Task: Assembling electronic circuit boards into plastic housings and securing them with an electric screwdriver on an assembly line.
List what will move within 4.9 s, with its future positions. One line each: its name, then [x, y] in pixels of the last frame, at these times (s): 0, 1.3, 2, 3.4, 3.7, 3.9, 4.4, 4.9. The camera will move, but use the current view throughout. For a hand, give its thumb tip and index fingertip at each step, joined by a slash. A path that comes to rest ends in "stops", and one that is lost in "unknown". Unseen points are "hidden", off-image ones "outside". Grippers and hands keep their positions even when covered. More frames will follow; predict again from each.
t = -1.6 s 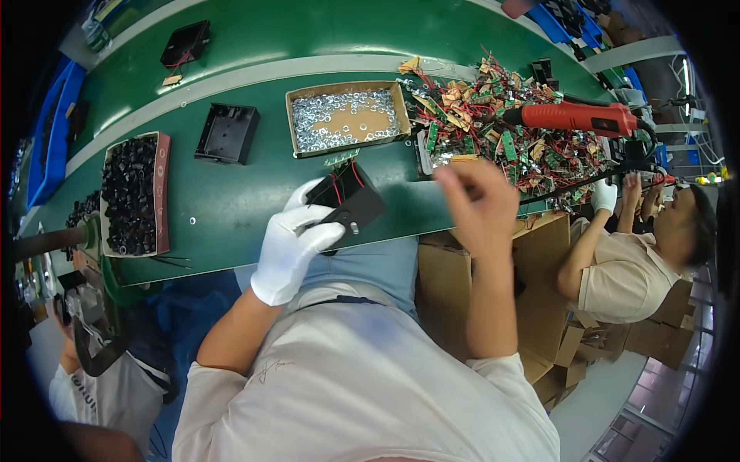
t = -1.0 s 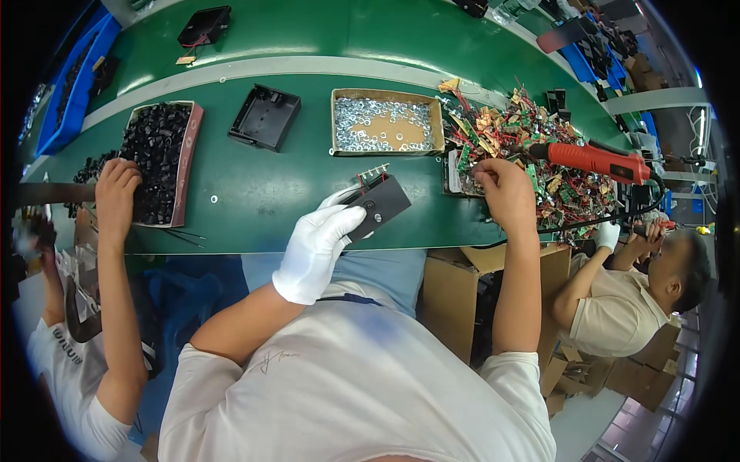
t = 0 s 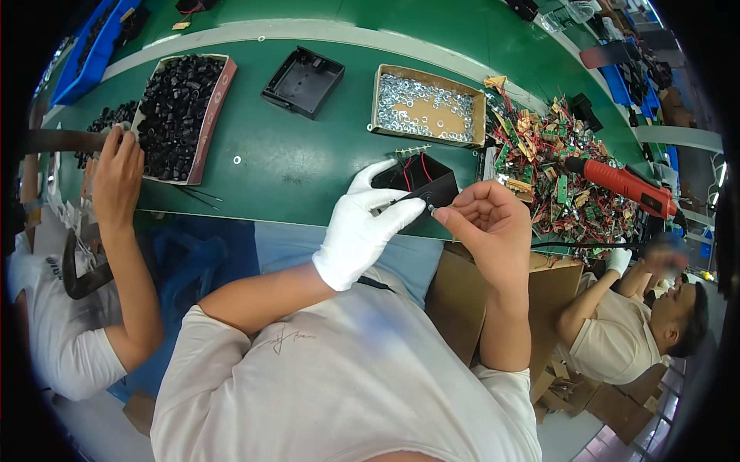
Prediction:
black plastic housing with wired green circuit board: [421, 185] [417, 191] [397, 205] [398, 183] [413, 182] [411, 180] [418, 182] [421, 180]
red electric screwdriver: [622, 186] [622, 186] [622, 186] [622, 186] [627, 255] [572, 289] [535, 297] [547, 274]
small metal washer: [432, 210] [420, 213] [393, 209] hidden hidden hidden hidden hidden
left hand: [415, 205]/[416, 201] [403, 215]/[406, 205] [379, 213]/[397, 198] [398, 210]/[396, 191] [404, 211]/[405, 191] [408, 208]/[403, 190] [413, 213]/[411, 196] [413, 213]/[411, 199]
right hand: [442, 213]/[456, 201] [427, 217]/[440, 175] [414, 118]/[414, 112] [599, 180]/[610, 183] [640, 220]/[642, 213] [591, 319]/[600, 285] [486, 337]/[503, 281] [521, 335]/[522, 247]

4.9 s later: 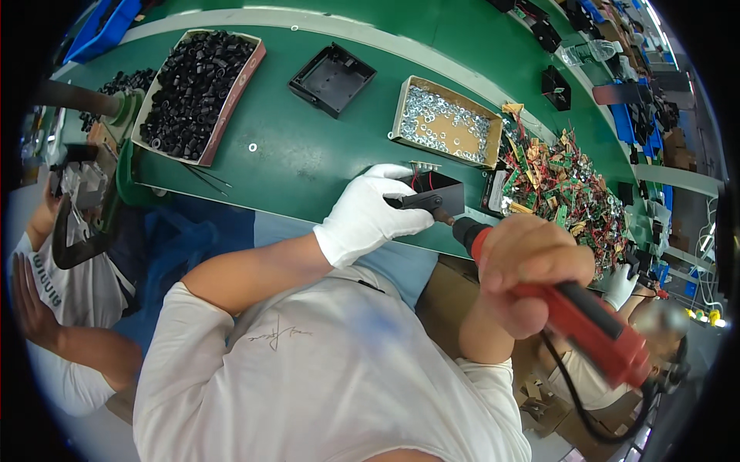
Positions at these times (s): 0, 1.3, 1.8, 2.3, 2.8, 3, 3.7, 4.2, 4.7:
black plastic housing with wired green circuit board: [434, 194] [447, 206] [455, 203] [458, 207] [426, 190] [434, 195] [434, 193] [438, 199] [442, 195]
red electric screwdriver: [555, 298] [619, 222] [619, 222] [619, 222] [619, 222] [622, 221] [560, 335] [551, 331] [580, 319]
left hand: [423, 225]/[420, 211] [419, 244]/[438, 215] [426, 235]/[444, 215] [426, 237]/[453, 219] [415, 228]/[414, 211] [415, 223]/[420, 216] [427, 219]/[424, 216] [429, 226]/[426, 225] [436, 215]/[435, 215]
right hand: [531, 349]/[538, 273] [439, 256]/[432, 248] [450, 251]/[440, 237] [445, 253]/[441, 251] [561, 230]/[574, 225] [615, 205]/[622, 201] [565, 390]/[589, 329] [514, 370]/[536, 313] [579, 376]/[607, 292]

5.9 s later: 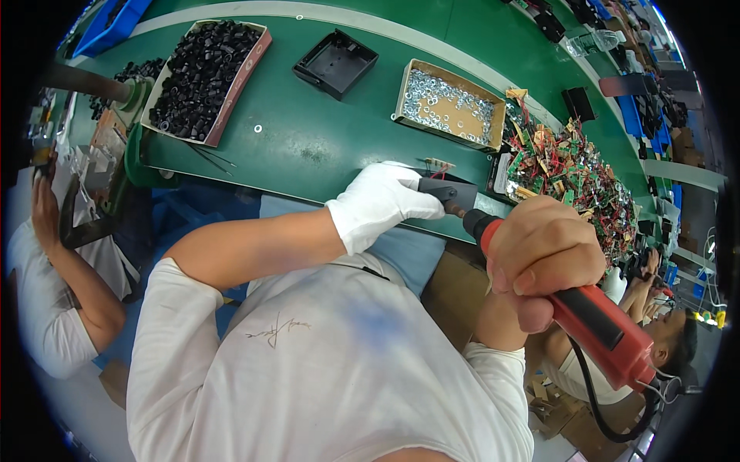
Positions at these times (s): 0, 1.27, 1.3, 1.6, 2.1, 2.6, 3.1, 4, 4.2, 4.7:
black plastic housing with wired green circuit board: [445, 193] [464, 188] [465, 189] [458, 158] [456, 147] [442, 92] [444, 174] outside outside outside
red electric screwdriver: [564, 295] [601, 270] [600, 270] [600, 264] [600, 264] [596, 258] [598, 253] [602, 255] [605, 236] [623, 211]
black plastic housing: [577, 104] [577, 104] [577, 104] [577, 104] [577, 104] [577, 104] [577, 104] [577, 104] outside [463, 159]
left hand: [431, 209]/[429, 209] [446, 210]/[473, 122] [447, 209]/[475, 122] [437, 204]/[459, 116] [414, 136]/[453, 134] [382, 101]/[442, 103] [324, 174]/[453, 160] outside [431, 11]/outside [445, 233]/[509, 182]
right hand: [524, 337]/[523, 286] [622, 286]/[630, 221] [620, 279]/[625, 215] [613, 263]/[612, 211] [605, 260]/[602, 215] [597, 252]/[591, 210] [599, 247]/[591, 207] [550, 238]/[565, 212] [541, 221]/[566, 203] [477, 223]/[487, 159]

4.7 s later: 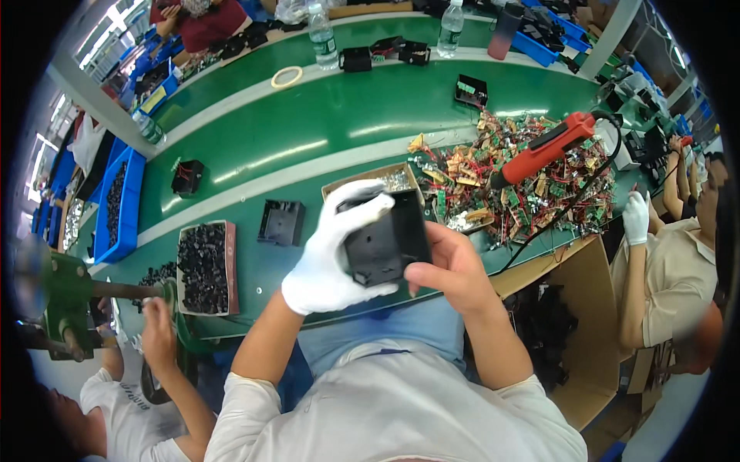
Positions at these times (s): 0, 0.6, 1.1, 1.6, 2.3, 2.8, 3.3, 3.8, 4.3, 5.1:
black plastic housing: [386, 237] [389, 311] [396, 296] [379, 278] [373, 279] [386, 272] [390, 273] [388, 273] [361, 259] [401, 275]
small circuit board with red wires and a knob shaft: hidden hidden hidden hidden [463, 89] [395, 236] [407, 236] [413, 243] [334, 233] [364, 238]
left hand: [394, 299]/[401, 239] [368, 332]/[376, 293] [381, 298]/[379, 262] [386, 317]/[371, 247] [383, 317]/[362, 246] [368, 305]/[346, 239] [376, 304]/[375, 244] [376, 300]/[376, 244] [366, 291]/[318, 239] [383, 313]/[381, 278]
right hand: [410, 279]/[398, 226] [399, 315]/[393, 296] [411, 298]/[416, 284] [434, 239]/[423, 205] [460, 99]/[462, 97] [401, 279]/[384, 273] [401, 281]/[388, 278] [400, 278]/[392, 277] [432, 273]/[429, 253] [406, 307]/[397, 308]

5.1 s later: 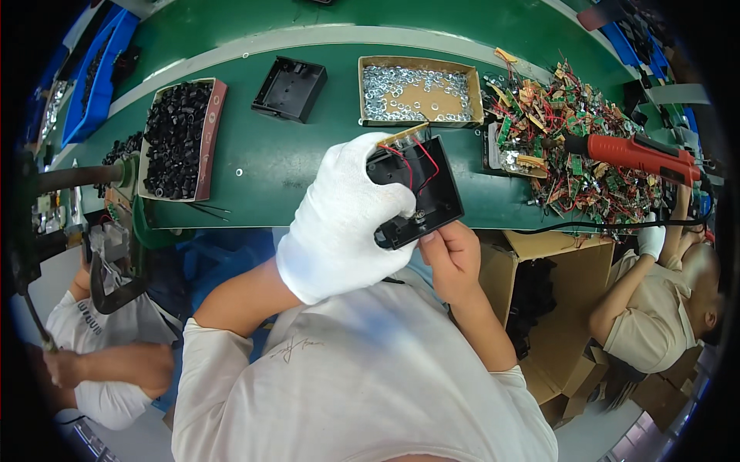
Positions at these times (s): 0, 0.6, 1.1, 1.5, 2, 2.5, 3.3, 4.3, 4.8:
red electric screwdriver: [634, 156] [634, 156] [634, 156] [634, 156] [634, 156] [634, 156] [634, 156] [634, 156] [648, 170]
black plastic housing: [416, 192] [425, 198] [395, 177] [402, 179] [407, 171] [408, 170] [396, 158] [409, 165] [402, 166]
small circuit board with red wires and a knob shaft: [402, 136] [414, 140] [378, 150] [381, 151] [378, 149] [378, 151] [369, 146] [379, 147] [376, 149]
small metal washer: hidden hidden hidden hidden [429, 202] [419, 187] [401, 165] hidden hidden
left hand: [398, 240]/[414, 197] [409, 246]/[421, 209] [381, 206]/[390, 196] [384, 207]/[399, 193] [401, 191]/[407, 189] [399, 186]/[409, 187] [377, 166]/[393, 161] [392, 173]/[407, 172] [385, 177]/[400, 172]
right hand: [421, 236]/[410, 235] [431, 244]/[420, 249] [520, 158]/[517, 155] [522, 161]/[518, 156] [444, 205]/[450, 185] [438, 183]/[443, 172] [440, 111]/[436, 97] [417, 193]/[419, 169] [655, 166]/[668, 160]

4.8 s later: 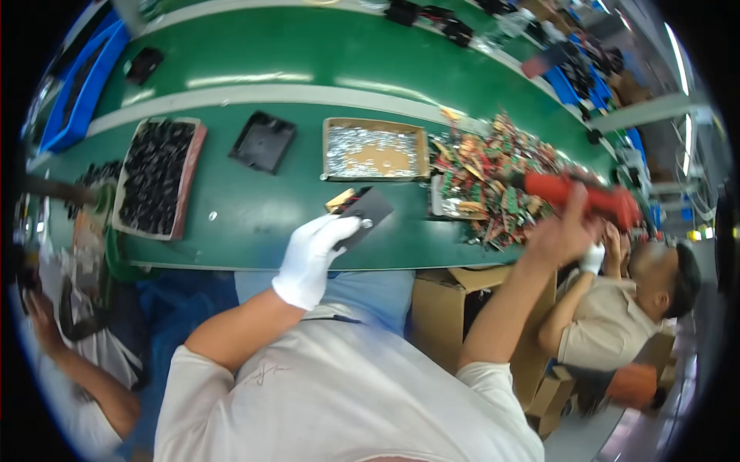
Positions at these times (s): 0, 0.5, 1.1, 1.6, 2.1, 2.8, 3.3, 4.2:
red electric screwdriver: [576, 196] [486, 275] [462, 288] [473, 282] [461, 265] [476, 288] [557, 332] [536, 198]
black plastic housing: [362, 215] [369, 215] [373, 217] [375, 212] [376, 213] [376, 216] [364, 212] [257, 48]
small circuit board with red wires and a knob shaft: [340, 200] [339, 200] [342, 202] [341, 200] [339, 199] [342, 199] [332, 180] [234, 39]
left hand: [347, 224]/[359, 220] [361, 229]/[370, 230] [369, 232]/[375, 236] [367, 216]/[376, 225] [371, 224]/[380, 231] [373, 221]/[377, 230] [375, 246]/[365, 201] [266, 61]/[251, 30]
right hand: [581, 192]/[594, 185] [532, 313]/[529, 275] [476, 355]/[469, 309] [499, 322]/[500, 273] [477, 310]/[472, 261] [489, 312]/[476, 274] [596, 395]/[631, 319] [455, 239]/[482, 203]

